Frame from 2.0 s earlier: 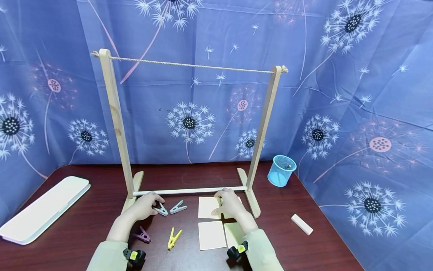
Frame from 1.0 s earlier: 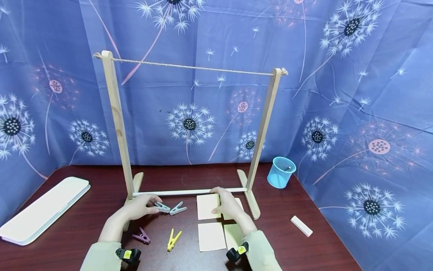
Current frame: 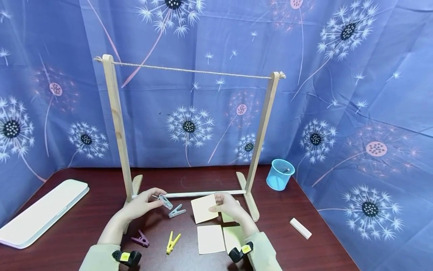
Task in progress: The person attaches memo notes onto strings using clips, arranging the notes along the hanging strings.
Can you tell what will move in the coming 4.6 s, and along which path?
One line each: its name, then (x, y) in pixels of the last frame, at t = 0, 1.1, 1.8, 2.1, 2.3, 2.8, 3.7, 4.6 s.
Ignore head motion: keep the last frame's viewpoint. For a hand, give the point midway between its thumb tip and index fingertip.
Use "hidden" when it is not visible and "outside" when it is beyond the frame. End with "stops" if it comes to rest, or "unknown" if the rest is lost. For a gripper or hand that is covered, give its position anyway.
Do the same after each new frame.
gray clothespin: (166, 202) (170, 192) (169, 186) (172, 181) (179, 176) (199, 155) (233, 108) (254, 65)
yellow memo note: (204, 209) (208, 203) (207, 202) (210, 199) (214, 195) (224, 175) (238, 127) (246, 99)
left hand: (167, 198) (171, 185) (170, 180) (175, 176) (181, 171) (203, 150) (239, 103) (260, 58)
right hand: (216, 207) (220, 202) (217, 201) (218, 198) (220, 193) (231, 172) (247, 123) (257, 95)

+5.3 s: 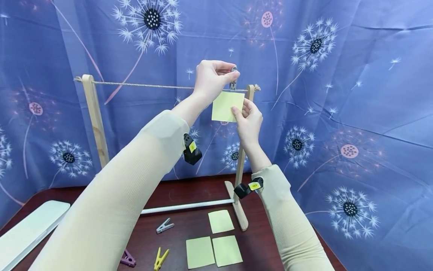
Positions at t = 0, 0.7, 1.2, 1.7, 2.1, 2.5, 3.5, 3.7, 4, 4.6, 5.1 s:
gray clothespin: (233, 79) (231, 82) (232, 86) (233, 84) (232, 82) (232, 85) stops
left hand: (239, 69) (237, 69) (238, 73) (239, 71) (238, 68) (238, 72) (238, 79) (238, 79) (239, 77) (235, 73) (215, 93)
right hand: (238, 102) (239, 103) (239, 102) (240, 103) (239, 104) (240, 104) (239, 103) (239, 103) (238, 108) (232, 122) (229, 134)

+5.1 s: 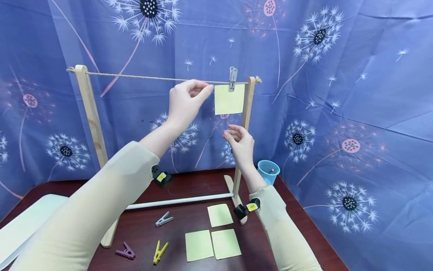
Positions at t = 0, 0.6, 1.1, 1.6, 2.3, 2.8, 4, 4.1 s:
left hand: (214, 86) (190, 141) (174, 178) (170, 203) (169, 217) stops
right hand: (228, 129) (224, 160) (222, 182) (220, 196) (219, 207) stops

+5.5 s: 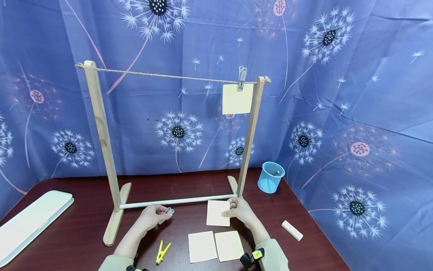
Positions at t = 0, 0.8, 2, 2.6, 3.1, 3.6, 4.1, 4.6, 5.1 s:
gray clothespin: (168, 212) (168, 214) (173, 209) (173, 207) (172, 197) (175, 180) (180, 160) (191, 138) (198, 112)
yellow memo note: (219, 213) (217, 216) (217, 214) (215, 213) (213, 203) (209, 190) (206, 176) (206, 148) (205, 132)
left hand: (171, 213) (174, 211) (178, 205) (177, 203) (177, 192) (182, 175) (189, 156) (197, 138) (202, 111)
right hand: (227, 211) (228, 212) (228, 210) (225, 209) (222, 199) (218, 186) (215, 172) (213, 143) (213, 125)

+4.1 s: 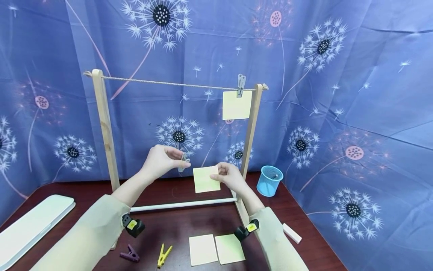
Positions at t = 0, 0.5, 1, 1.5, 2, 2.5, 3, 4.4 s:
gray clothespin: (182, 163) (193, 142) (199, 117) (204, 101) (211, 80) (213, 76) (213, 79) (212, 85)
yellow memo note: (206, 179) (207, 152) (206, 136) (208, 122) (209, 110) (210, 108) stops
left hand: (190, 159) (198, 142) (203, 115) (209, 99) (216, 75) (217, 69) (216, 68) (216, 75)
right hand: (215, 175) (213, 147) (214, 129) (217, 115) (218, 104) (218, 103) stops

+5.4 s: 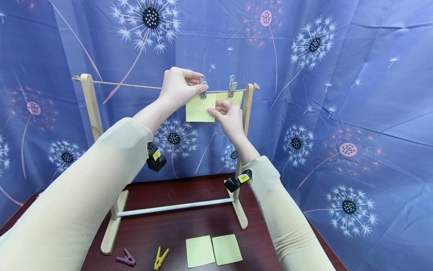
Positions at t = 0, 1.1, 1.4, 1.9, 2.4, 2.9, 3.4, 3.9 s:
left hand: (207, 81) (207, 78) (206, 78) (199, 79) (199, 96) (194, 129) (176, 161) (165, 191)
right hand: (212, 106) (212, 117) (212, 119) (212, 126) (214, 136) (215, 156) (214, 179) (214, 202)

